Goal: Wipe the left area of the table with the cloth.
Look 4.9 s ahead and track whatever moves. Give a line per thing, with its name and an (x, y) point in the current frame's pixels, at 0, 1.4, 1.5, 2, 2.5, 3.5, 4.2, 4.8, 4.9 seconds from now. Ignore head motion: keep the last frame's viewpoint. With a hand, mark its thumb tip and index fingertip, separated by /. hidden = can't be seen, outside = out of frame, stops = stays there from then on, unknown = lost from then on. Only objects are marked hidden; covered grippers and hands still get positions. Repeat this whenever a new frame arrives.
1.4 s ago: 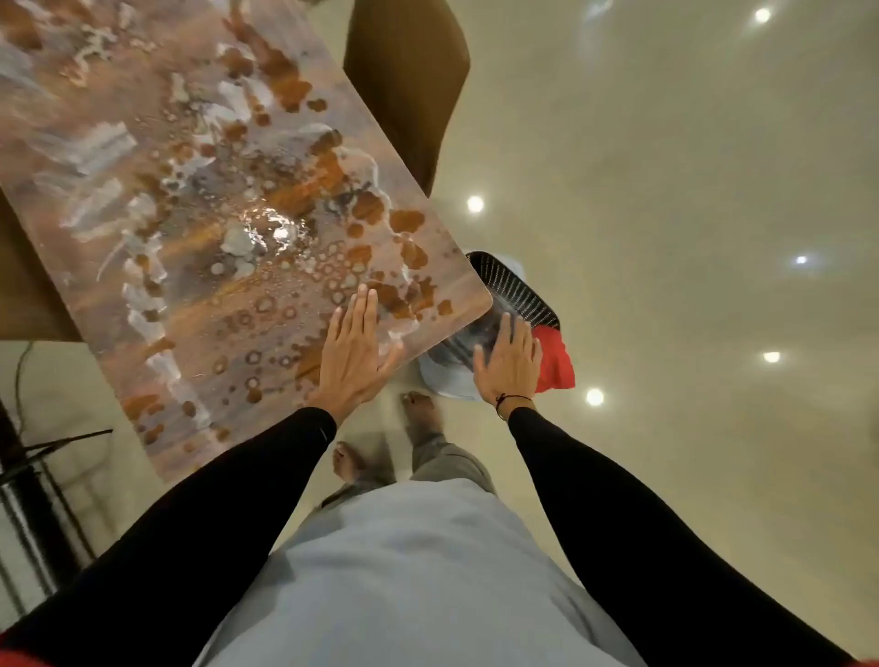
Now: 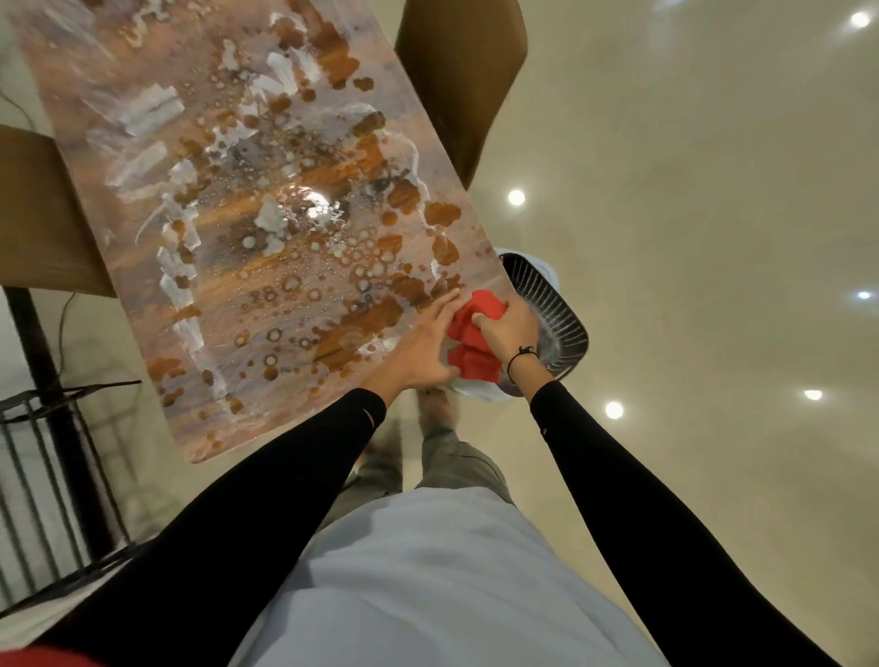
red cloth: (477, 334) (225, 347) (228, 343) (197, 351) (166, 339) (172, 407) (188, 413) (207, 428) (222, 432)
left hand: (468, 371)/(467, 299) (151, 386)/(146, 390) (140, 394)/(140, 395) (147, 390)/(187, 381) (154, 393)/(193, 382) (98, 439)/(169, 407) (113, 417)/(171, 394) (129, 409)/(191, 400) (122, 412)/(188, 403)
right hand: (475, 315)/(494, 306) (214, 331)/(236, 294) (210, 356)/(235, 311) (199, 373)/(178, 331) (164, 364)/(146, 320) (176, 438)/(141, 429) (187, 437)/(154, 415) (216, 467)/(165, 464) (235, 470)/(190, 479)

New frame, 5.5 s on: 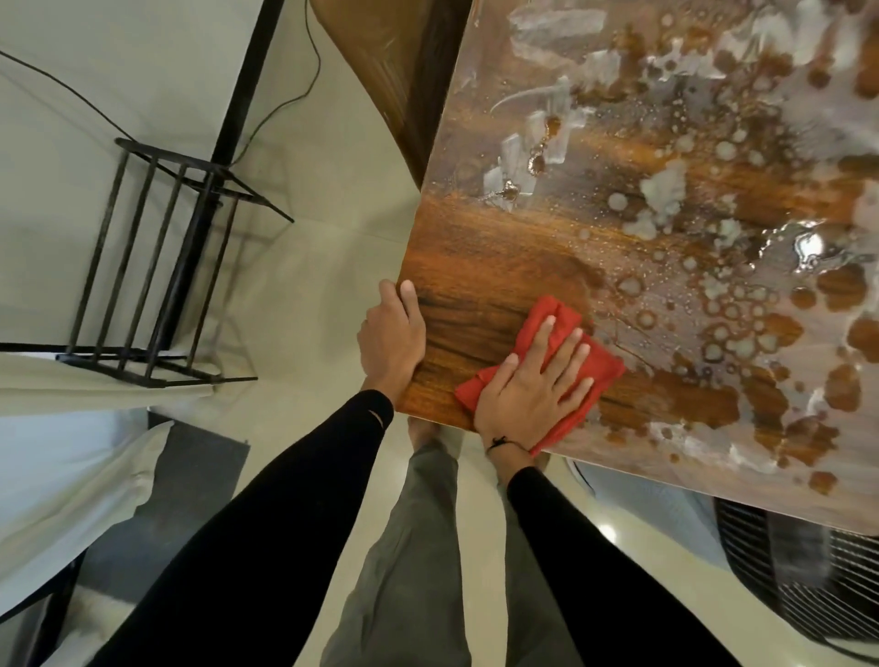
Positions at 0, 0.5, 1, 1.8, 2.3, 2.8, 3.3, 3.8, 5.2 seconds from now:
red cloth: (544, 373) (608, 352) (577, 361) (635, 343) (654, 362) (644, 357) (661, 332) (742, 347) (875, 434)
left hand: (405, 282)/(401, 301) (409, 279)/(400, 301) (408, 283)/(396, 302) (422, 286)/(398, 290) (521, 326)/(512, 283) (526, 328)/(517, 284) (523, 330)/(512, 287) (579, 317)/(574, 279) (673, 361)/(686, 320)
right hand: (514, 353)/(554, 316) (570, 353)/(576, 298) (538, 375)/(536, 319) (595, 337)/(626, 284) (612, 361)/(632, 303) (602, 360)/(612, 303) (617, 331)/(639, 271) (697, 337)/(736, 285) (829, 418)/outside

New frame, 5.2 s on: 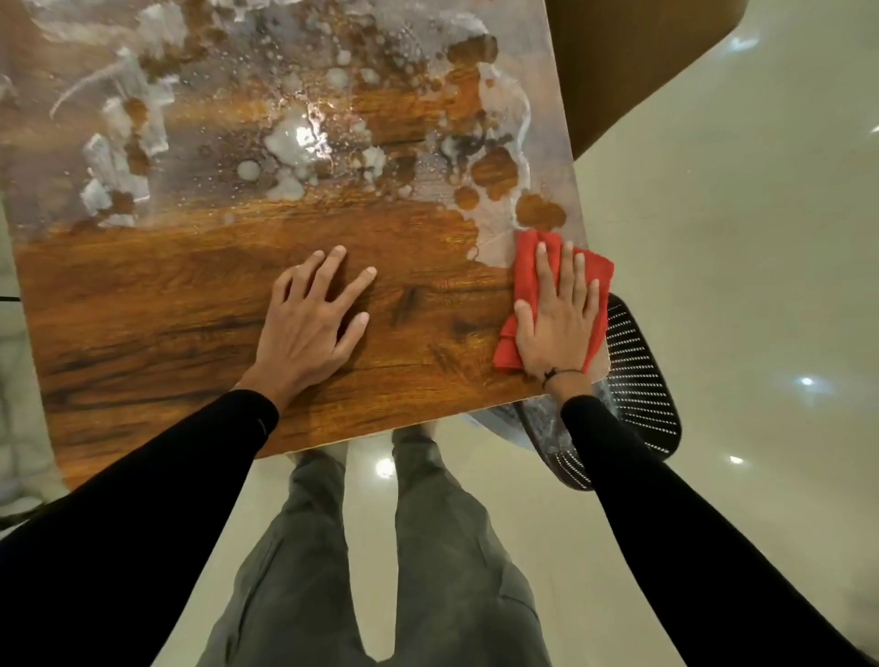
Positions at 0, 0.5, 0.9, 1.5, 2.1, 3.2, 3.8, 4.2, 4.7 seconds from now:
red cloth: (555, 300) (569, 333) (550, 297) (526, 245) (481, 224) (455, 197) (408, 199) (308, 263) (216, 203)
left hand: (363, 312)/(364, 266) (429, 313)/(430, 265) (425, 320)/(428, 271) (425, 319)/(427, 268) (421, 317)/(417, 263) (200, 295)/(126, 271) (197, 295)/(124, 271) (198, 298)/(124, 272) (199, 304)/(122, 275)
right hand: (520, 302)/(548, 245) (538, 338)/(540, 281) (514, 306)/(525, 245) (492, 254)/(502, 189) (444, 236)/(448, 167) (417, 203)/(428, 135) (376, 203)/(383, 138) (282, 277)/(257, 208) (182, 216)/(155, 147)

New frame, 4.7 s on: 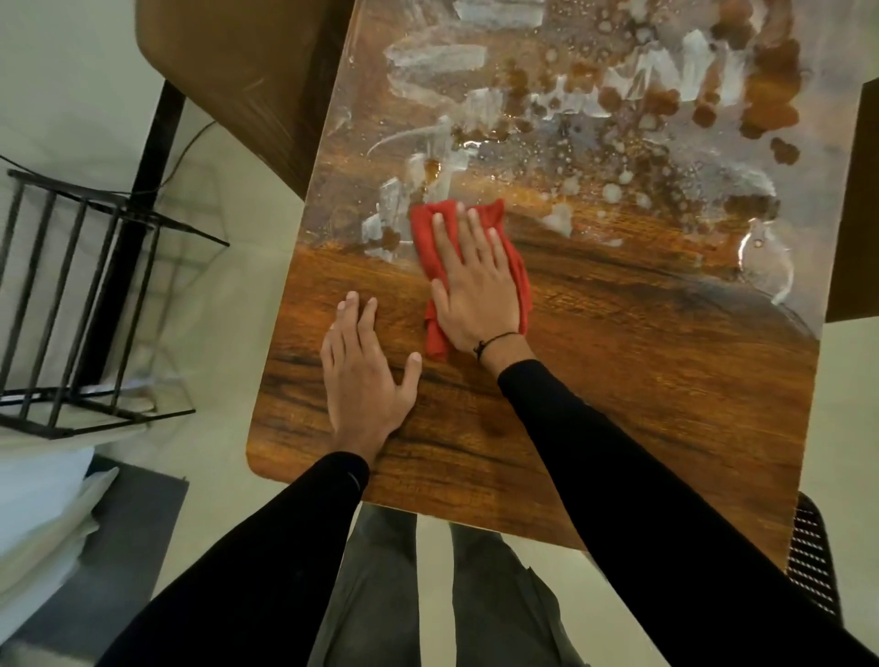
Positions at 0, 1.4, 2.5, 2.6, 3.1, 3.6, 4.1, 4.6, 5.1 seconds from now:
red cloth: (470, 271) (355, 261) (338, 273) (342, 312) (362, 290) (385, 341) (374, 436) (411, 456) (464, 365)
left hand: (412, 348)/(365, 301) (353, 319)/(286, 279) (249, 324)/(280, 348) (246, 325)/(281, 351) (274, 335)/(284, 358) (234, 320)/(305, 341) (220, 389)/(299, 402) (236, 464)/(258, 446) (341, 492)/(349, 475)
right hand: (438, 272)/(445, 209) (329, 280)/(304, 227) (304, 290)/(289, 233) (309, 329)/(289, 273) (326, 304)/(313, 243) (359, 358)/(331, 304) (359, 463)/(306, 431) (394, 495)/(339, 472) (437, 393)/(398, 345)

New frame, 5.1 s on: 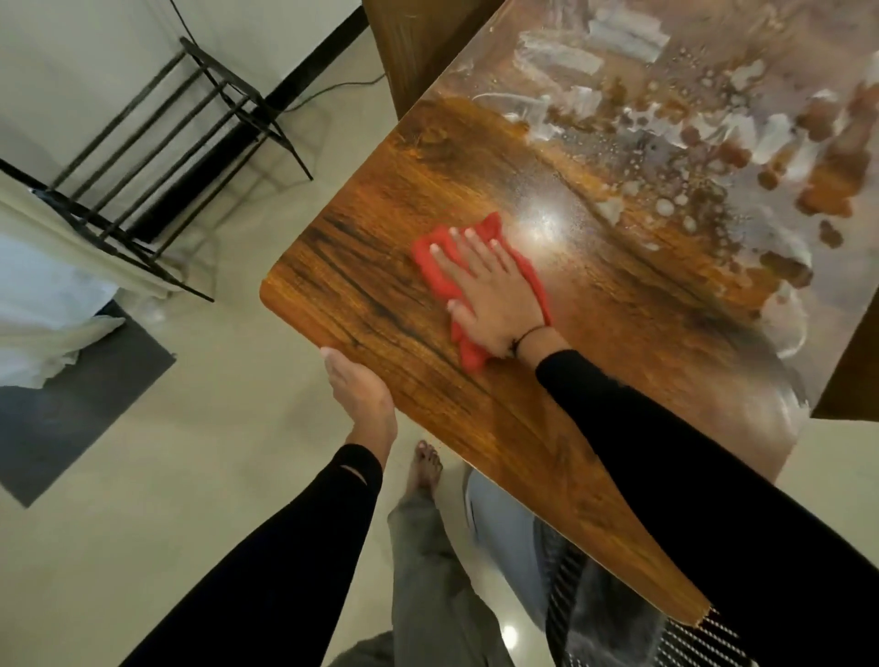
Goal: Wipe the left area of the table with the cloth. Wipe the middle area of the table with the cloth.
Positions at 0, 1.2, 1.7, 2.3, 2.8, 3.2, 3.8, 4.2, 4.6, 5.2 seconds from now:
red cloth: (481, 285) (639, 433) (764, 456) (852, 475) outside (841, 293) (725, 257) (632, 219) (710, 218) (677, 292)
left hand: (325, 352)/(334, 357) (519, 463)/(528, 475) (621, 493)/(628, 499) (682, 536)/(695, 544) (763, 416)/(767, 420) (716, 426)/(723, 427) (661, 376)/(628, 362) (660, 380)/(620, 364) (667, 373)/(622, 363) (649, 383)/(604, 385)
right hand: (447, 299)/(433, 242) (658, 423)/(641, 393) (764, 429)/(764, 435) (847, 443)/(850, 445) outside/(874, 295) (859, 275)/(794, 246) (710, 265)/(686, 218) (619, 238)/(581, 203) (697, 232)/(655, 204) (671, 318)/(624, 312)

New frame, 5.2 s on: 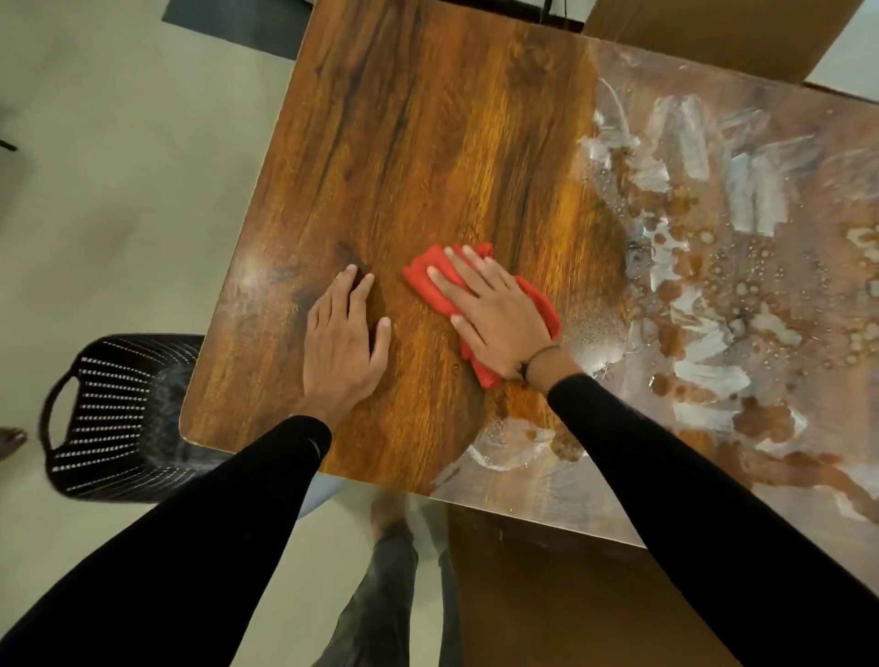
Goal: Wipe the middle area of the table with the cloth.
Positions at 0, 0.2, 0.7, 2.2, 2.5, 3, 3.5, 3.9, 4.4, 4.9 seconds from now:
red cloth: (481, 305) (547, 293) (467, 290) (508, 453) (485, 407) (535, 433) (546, 463) (573, 389) (702, 427) (693, 469)
left hand: (383, 315)/(364, 277) (384, 313)/(365, 272) (377, 315)/(362, 274) (382, 318)/(377, 278) (381, 319)/(376, 280) (384, 319)/(378, 280) (382, 320)/(377, 281) (441, 356)/(442, 321) (506, 385)/(498, 342) (579, 394)/(571, 345)
right hand: (452, 308)/(436, 259) (517, 285)/(522, 232) (437, 296)/(420, 242) (485, 466)/(452, 417) (463, 424)/(422, 377) (515, 443)/(474, 401) (521, 470)/(494, 419) (543, 382)/(564, 327) (675, 417)/(706, 365) (659, 457)/(676, 399)

